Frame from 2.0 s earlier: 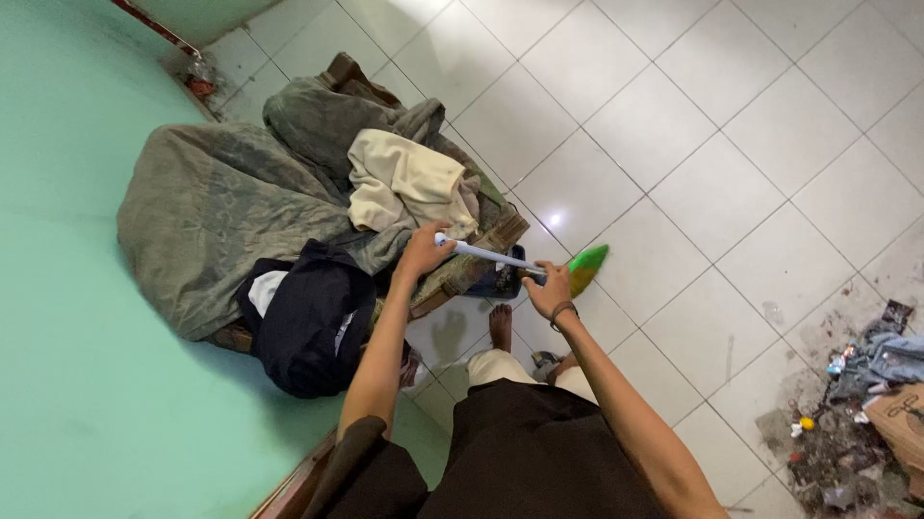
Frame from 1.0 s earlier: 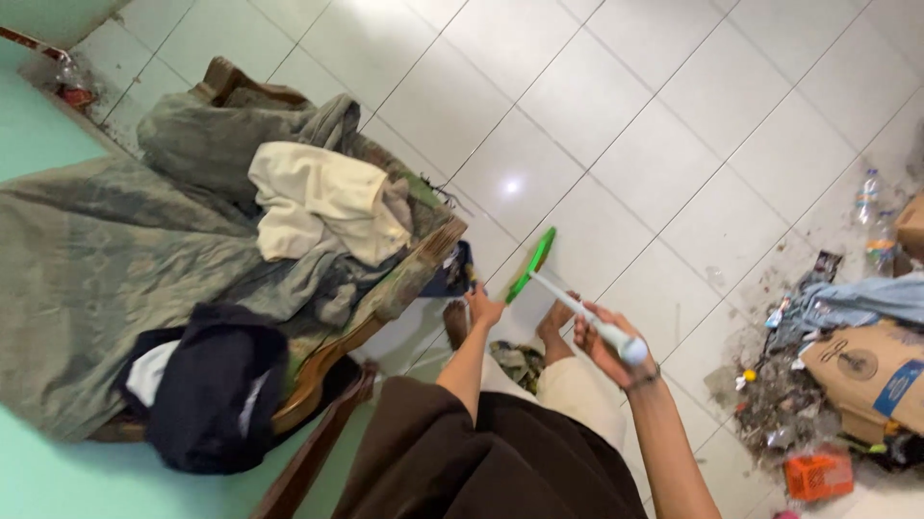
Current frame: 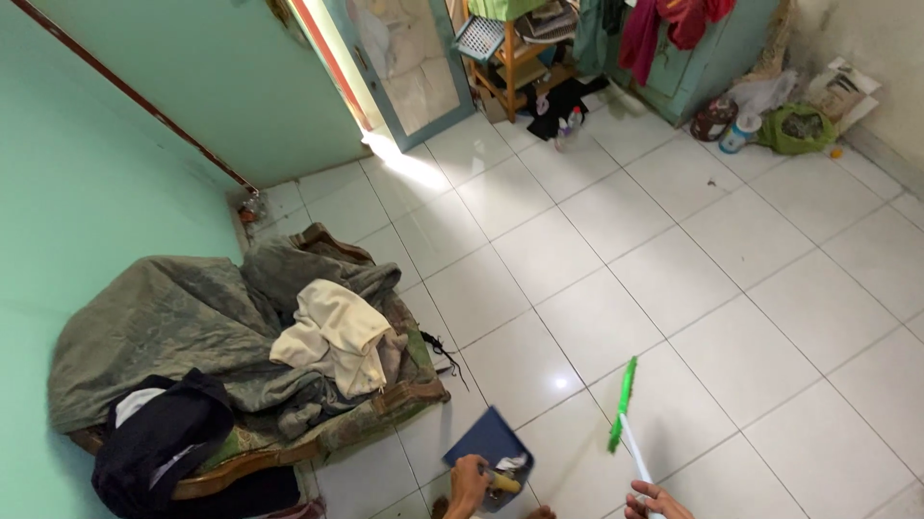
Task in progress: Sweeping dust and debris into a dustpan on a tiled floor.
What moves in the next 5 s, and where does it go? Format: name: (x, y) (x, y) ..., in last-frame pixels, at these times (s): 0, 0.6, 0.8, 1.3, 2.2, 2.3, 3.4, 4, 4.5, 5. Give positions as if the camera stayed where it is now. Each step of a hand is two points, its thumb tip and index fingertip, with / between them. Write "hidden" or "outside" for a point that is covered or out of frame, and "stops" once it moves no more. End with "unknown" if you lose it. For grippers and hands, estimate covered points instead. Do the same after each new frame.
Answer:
green broom with light blue handle: (632, 444) (628, 287) (605, 218) (521, 61) outside outside outside outside outside (216, 35)
blue dustpan with long handle: (491, 456) (527, 269) (504, 203) (443, 90) (336, 14) outside (314, 11) (311, 38) (299, 67) (303, 74)
mint green door with metal handle: (224, 79) (224, 79) (224, 79) (224, 79) (224, 79) (224, 79) outside outside outside outside
left hand: (488, 471)/(486, 461) (503, 281)/(498, 274) (491, 203)/(481, 195) (432, 92)/(423, 95) (328, 4)/(320, 9) outside outside (305, 21)/(294, 23) (287, 45)/(279, 49) (280, 59)/(272, 65)
right hand: (648, 496)/(634, 485) (647, 299)/(646, 310) (642, 202)/(634, 228) (531, 33)/(531, 48) outside outside outside outside outside (177, 63)/(122, 35)

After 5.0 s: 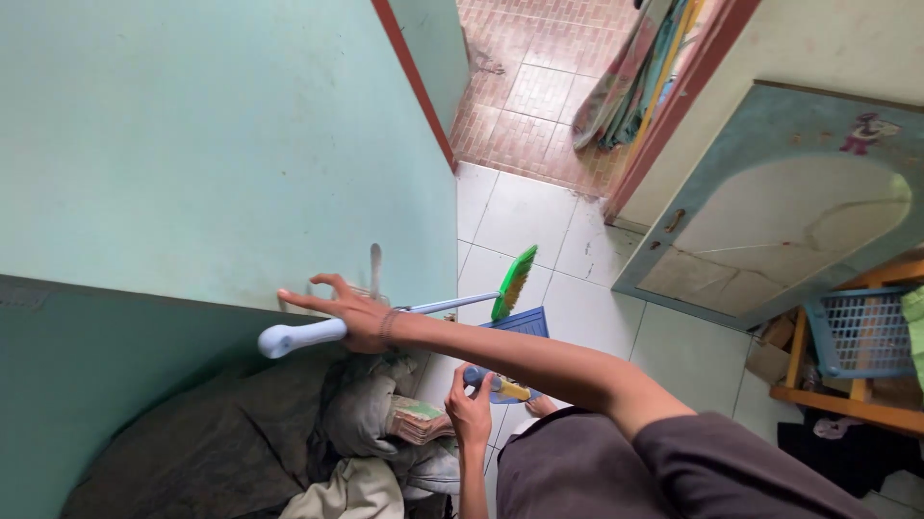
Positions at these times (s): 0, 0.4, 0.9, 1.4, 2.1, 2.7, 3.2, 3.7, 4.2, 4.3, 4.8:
green broom with light blue handle: (430, 307) (373, 295) (454, 161) (534, 5) outside outside outside outside outside outside outside
blue dustpan with long handle: (514, 368) (467, 350) (473, 246) (546, 90) outside outside outside outside outside outside outside
mint green door with metal handle: (231, 159) (213, 147) (213, 147) (213, 147) (213, 147) hidden hidden hidden hidden hidden hidden
left hand: (491, 375)/(475, 367) (459, 383)/(445, 376) (460, 270)/(452, 261) (507, 112)/(497, 109) outside outside outside outside outside outside outside
right hand: (341, 335)/(283, 295) (303, 286)/(276, 258) (451, 108)/(448, 120) outside outside outside outside outside outside outside outside

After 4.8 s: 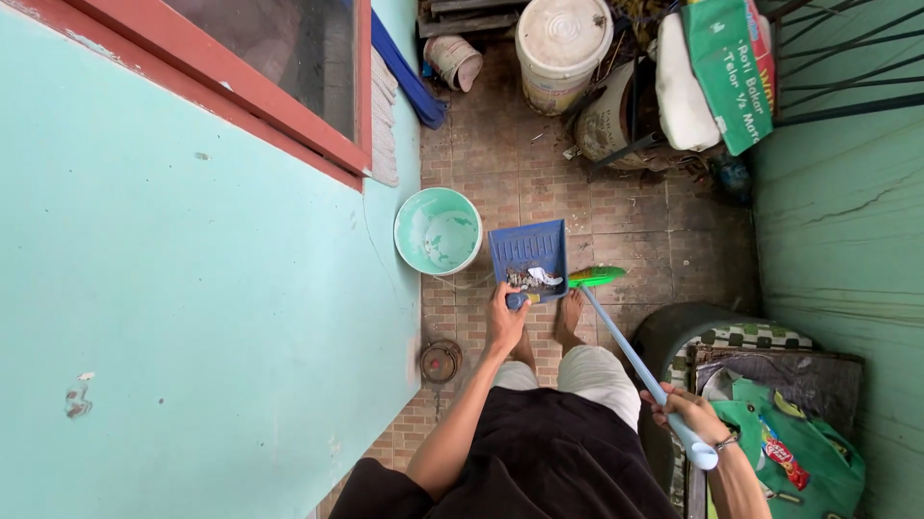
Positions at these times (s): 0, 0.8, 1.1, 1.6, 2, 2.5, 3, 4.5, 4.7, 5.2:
green broom with light blue handle: (627, 350) (630, 226) (610, 215) (581, 174) (509, 140) (554, 204) (520, 160) (597, 216) (566, 184) (543, 185)
blue dustpan with long handle: (528, 264) (511, 189) (503, 186) (503, 170) (508, 180) (508, 187) (504, 186) (515, 198) (514, 194) (510, 201)
left hand: (529, 299)/(514, 292) (535, 244)/(524, 234) (526, 243)/(515, 235) (527, 236)/(517, 233) (530, 226)/(519, 219) (531, 229)/(525, 223) (524, 228)/(521, 224) (532, 250)/(528, 243) (533, 249)/(530, 243) (526, 246)/(523, 240)
right hand: (664, 406)/(652, 386) (692, 293)/(686, 270) (683, 273)/(669, 261) (624, 226)/(617, 209) (545, 184)/(540, 169) (601, 260)/(600, 245) (565, 213)/(564, 201) (664, 274)/(656, 256) (631, 244)/(624, 227) (586, 232)/(581, 220)

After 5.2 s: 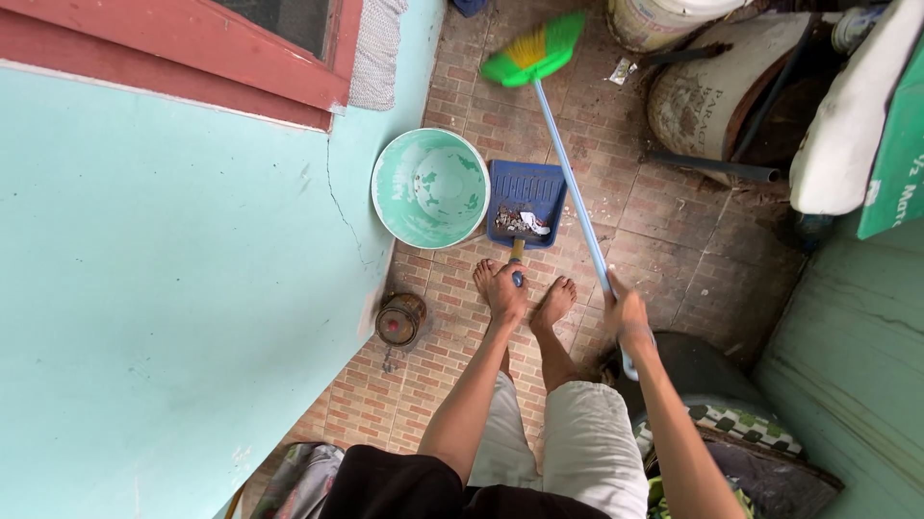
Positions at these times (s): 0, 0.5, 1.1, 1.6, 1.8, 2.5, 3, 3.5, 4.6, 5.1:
green broom with light blue handle: (577, 202) (575, 218) (582, 232) (607, 239) (618, 211) (605, 220) (603, 303) (616, 229) (608, 338) (569, 214)
blue dustpan with long handle: (525, 206) (522, 202) (527, 203) (524, 204) (526, 205) (523, 208) (524, 206) (522, 206) (519, 226) (517, 245)
left hand: (527, 277)/(525, 267) (527, 279)/(525, 269) (526, 280)/(525, 270) (526, 284)/(525, 274) (525, 288)/(525, 279) (526, 295)/(525, 284) (527, 295)/(525, 286) (524, 291)/(523, 282) (526, 312)/(527, 304) (513, 337)/(512, 328)
right hand: (609, 292)/(609, 270) (626, 359)/(627, 330) (623, 331)/(623, 308) (664, 372)/(665, 345) (646, 329)/(649, 308) (634, 340)/(637, 315) (614, 403)/(620, 383) (627, 337)/(632, 317) (637, 478)/(639, 453) (606, 324)/(606, 287)

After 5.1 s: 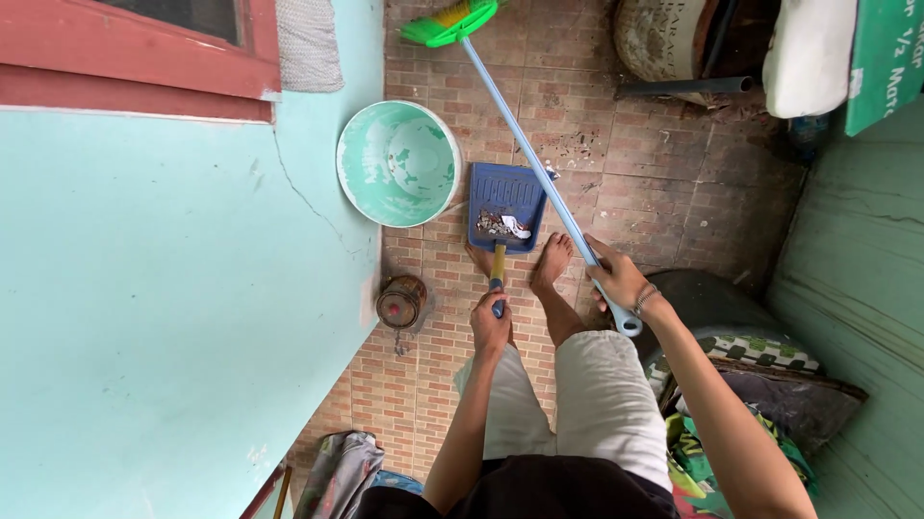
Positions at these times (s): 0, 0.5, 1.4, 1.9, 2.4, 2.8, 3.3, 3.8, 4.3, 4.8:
green broom with light blue handle: (537, 167) (590, 267) (553, 149) (576, 170) (585, 220) (604, 244) (590, 253) (611, 353) (535, 283) (627, 403)
blue dustpan with long handle: (505, 211) (492, 227) stops
left hand: (504, 303)/(503, 295) (473, 327)/(472, 320) (571, 219)/(582, 214) (603, 253)/(607, 257) (599, 296)/(603, 297) (614, 310)/(623, 320) (592, 307)/(602, 313) (601, 406)/(614, 412) (542, 339)/(555, 324) (604, 463)/(617, 458)
right hand: (593, 274)/(588, 236) (651, 395)/(651, 352) (591, 248)/(592, 216) (628, 302)/(624, 259) (625, 337)/(623, 301) (647, 369)/(645, 323) (620, 353)/(618, 318) (626, 472)/(631, 426) (551, 380)/(554, 347) outside/(621, 486)

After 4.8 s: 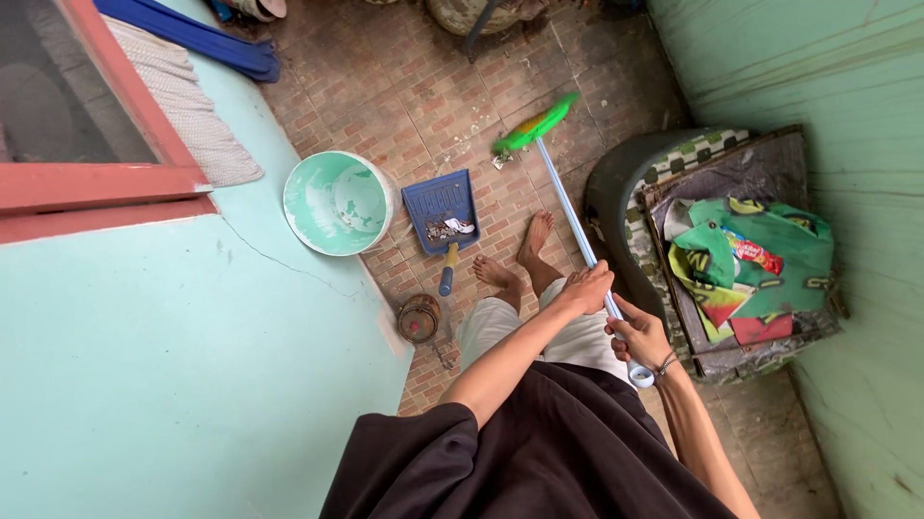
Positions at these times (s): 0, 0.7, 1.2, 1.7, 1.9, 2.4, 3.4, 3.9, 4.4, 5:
green broom with light blue handle: (577, 234) (623, 178) (632, 222) (663, 200) (595, 233) (684, 179) (601, 210) (564, 213) (524, 216) (468, 165)
left hand: (600, 295)/(607, 284) (513, 279)/(498, 241) (503, 299)/(481, 268) (510, 313)/(487, 280) (509, 313)/(483, 283) (489, 327)/(459, 302) (483, 329)/(452, 307) (482, 332)/(446, 312) (465, 290)/(420, 291) (454, 269)/(446, 262)
right hand: (611, 321)/(613, 294) (596, 242)/(614, 234) (652, 319)/(658, 286) (635, 270)/(643, 265) (591, 293)/(587, 292) (681, 281)/(692, 255) (641, 297)/(645, 262) (572, 286)/(577, 277) (579, 294)/(573, 260) (529, 232)/(519, 203)

